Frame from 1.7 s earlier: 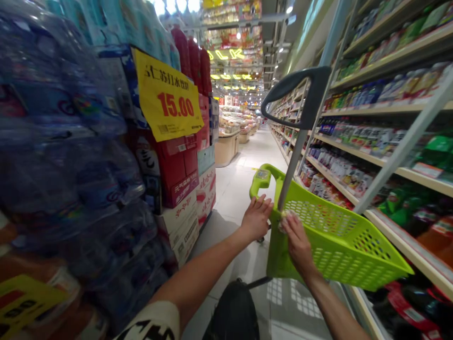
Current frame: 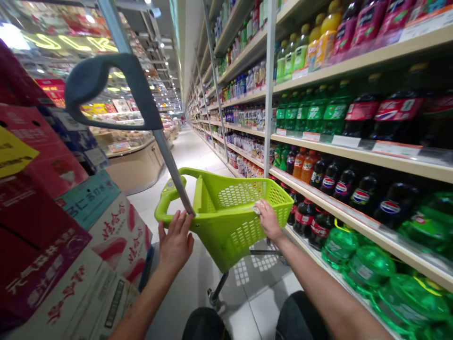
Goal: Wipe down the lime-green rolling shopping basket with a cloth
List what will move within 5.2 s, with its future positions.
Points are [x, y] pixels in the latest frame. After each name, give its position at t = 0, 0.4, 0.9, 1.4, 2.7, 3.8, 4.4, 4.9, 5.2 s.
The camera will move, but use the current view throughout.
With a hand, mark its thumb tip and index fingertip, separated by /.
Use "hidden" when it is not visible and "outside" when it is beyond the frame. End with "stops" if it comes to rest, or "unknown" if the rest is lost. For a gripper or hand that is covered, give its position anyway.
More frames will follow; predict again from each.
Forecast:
lime-green rolling shopping basket: [225, 215] [230, 217] [233, 216] [230, 211] [232, 219] [232, 225] [233, 219] [229, 217] [228, 222]
small white cloth: [257, 209] [254, 209] [266, 208] [232, 217] [197, 239] [175, 201] [202, 221] [249, 209] [222, 212]
left hand: [188, 234]/[193, 215] [215, 230]/[219, 213] [215, 231]/[220, 214] [215, 231]/[220, 213] [180, 233]/[187, 214] [179, 238]/[187, 216] [182, 234]/[188, 215] [183, 229]/[188, 213] [185, 229]/[189, 212]
right hand: [258, 213]/[249, 205] [261, 214]/[251, 206] [273, 213]/[263, 205] [244, 220]/[233, 211] [205, 246]/[194, 243] [180, 207]/[165, 205] [214, 222]/[203, 215] [248, 213]/[238, 206] [234, 220]/[221, 211]

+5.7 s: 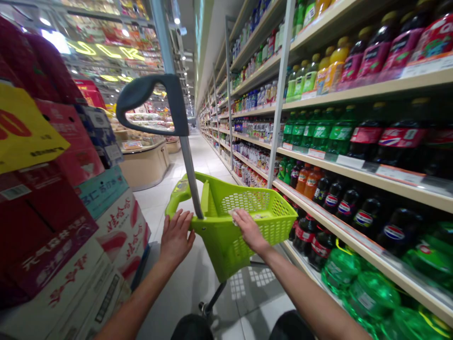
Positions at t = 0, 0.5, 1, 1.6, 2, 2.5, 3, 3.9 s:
lime-green rolling shopping basket: [228, 222] [233, 225] [236, 219] [227, 225] [225, 234] [216, 265] [215, 275] [209, 269]
small white cloth: [234, 216] [255, 217] [226, 218] [238, 215] [237, 223] [251, 230] [256, 231] [234, 230]
left hand: [191, 228]/[194, 214] [190, 228]/[192, 213] [191, 224]/[194, 212] [198, 229]/[202, 217] [206, 233]/[206, 218] [213, 250]/[224, 231] [215, 263]/[226, 234] [237, 238]/[239, 218]
right hand: [246, 225]/[234, 215] [267, 225]/[255, 215] [233, 226]/[223, 216] [243, 224]/[233, 211] [240, 235]/[229, 221] [255, 236]/[243, 227] [258, 243]/[245, 230] [240, 219]/[239, 200]

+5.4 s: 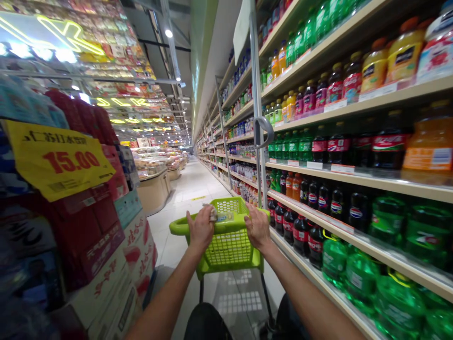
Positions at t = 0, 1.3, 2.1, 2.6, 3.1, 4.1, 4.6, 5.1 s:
small white cloth: [212, 212] [233, 214] [230, 216] [230, 213] [230, 216] stops
left hand: [213, 216]/[217, 208] [230, 218]/[234, 211] [225, 223]/[230, 215] [225, 223]/[230, 216] stops
right hand: [246, 217]/[245, 204] [248, 219]/[245, 207] [248, 220]/[244, 209] [242, 218]/[238, 212] [240, 224]/[236, 217] [245, 225]/[239, 217] stops

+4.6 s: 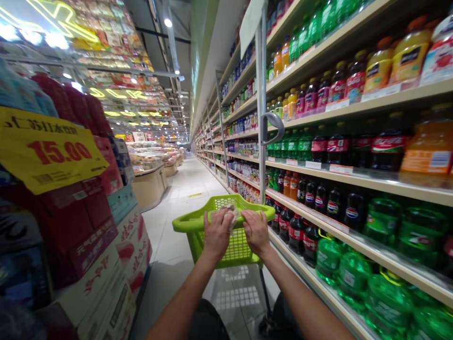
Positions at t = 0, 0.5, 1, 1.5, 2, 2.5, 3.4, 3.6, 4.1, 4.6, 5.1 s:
lime-green rolling shopping basket: [231, 240] [231, 239] [226, 237] [231, 240] [231, 242] [224, 244] [227, 237] [224, 234] [227, 236] [231, 239] [232, 240]
small white cloth: [232, 214] [229, 215] [206, 213] [231, 216] [231, 218] [223, 221] [225, 227] [213, 225] [226, 225] [228, 230] [226, 234]
left hand: [225, 223]/[231, 215] [222, 224]/[229, 215] [201, 214]/[204, 209] [226, 218]/[231, 210] [227, 217]/[229, 209] [220, 220]/[222, 212] [222, 225]/[225, 219] [214, 226]/[216, 216] [231, 225]/[233, 217] [232, 230]/[234, 222] [228, 235]/[231, 227]
right hand: [245, 222]/[240, 214] [246, 223]/[240, 214] [245, 222]/[240, 213] [250, 221]/[244, 212] [247, 223]/[241, 215] [242, 224]/[239, 217] [244, 217]/[238, 212] [245, 218]/[241, 213] [259, 219]/[253, 221] [264, 226]/[260, 225] [280, 221]/[275, 225]

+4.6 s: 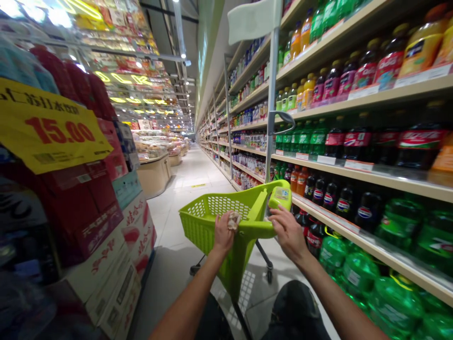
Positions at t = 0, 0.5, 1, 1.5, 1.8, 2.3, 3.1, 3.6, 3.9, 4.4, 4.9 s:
lime-green rolling shopping basket: [237, 231] [237, 232] [236, 233] [241, 235] [245, 235] [247, 234] [249, 232] [254, 230] [255, 229] [255, 222] [249, 216]
small white cloth: [234, 221] [231, 225] [225, 230] [220, 234] [226, 240] [208, 244] [216, 246] [203, 250] [215, 238] [218, 224] [230, 222]
left hand: [238, 222]/[240, 214] [233, 226]/[237, 219] [227, 230]/[232, 222] [221, 235]/[225, 227] [219, 240]/[225, 232] [200, 246]/[206, 235] [208, 249]/[217, 234] [206, 266]/[206, 241] [203, 266]/[205, 245] [207, 258]/[207, 241] [203, 250]/[208, 238]
right hand: [274, 220]/[269, 219] [291, 216]/[284, 219] [276, 219]/[272, 215] [268, 226]/[265, 220] [260, 235]/[255, 225] [259, 238]/[255, 227] [263, 237]/[260, 227] [204, 253]/[201, 242] [220, 243]/[214, 240] [218, 229]/[213, 221] [232, 226]/[227, 222]

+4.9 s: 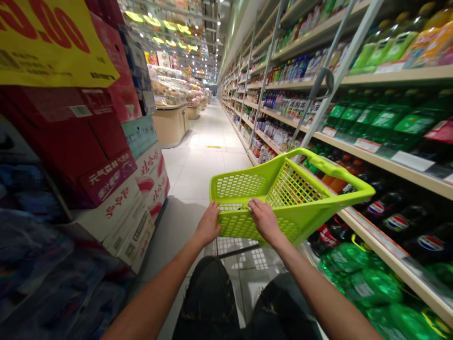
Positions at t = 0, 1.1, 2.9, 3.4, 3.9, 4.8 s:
lime-green rolling shopping basket: [273, 203] [262, 198] [281, 198] [281, 198] [281, 198] [274, 198]
small white cloth: [251, 205] [322, 188] [343, 204] [325, 216] [316, 220] [281, 213]
left hand: [216, 224]/[222, 214] [223, 209]/[225, 201] unknown
right hand: [253, 211]/[247, 204] [320, 197]/[314, 184] [344, 217]/[342, 203] [329, 226]/[321, 212] [319, 229]/[309, 217] [285, 224]/[274, 216]

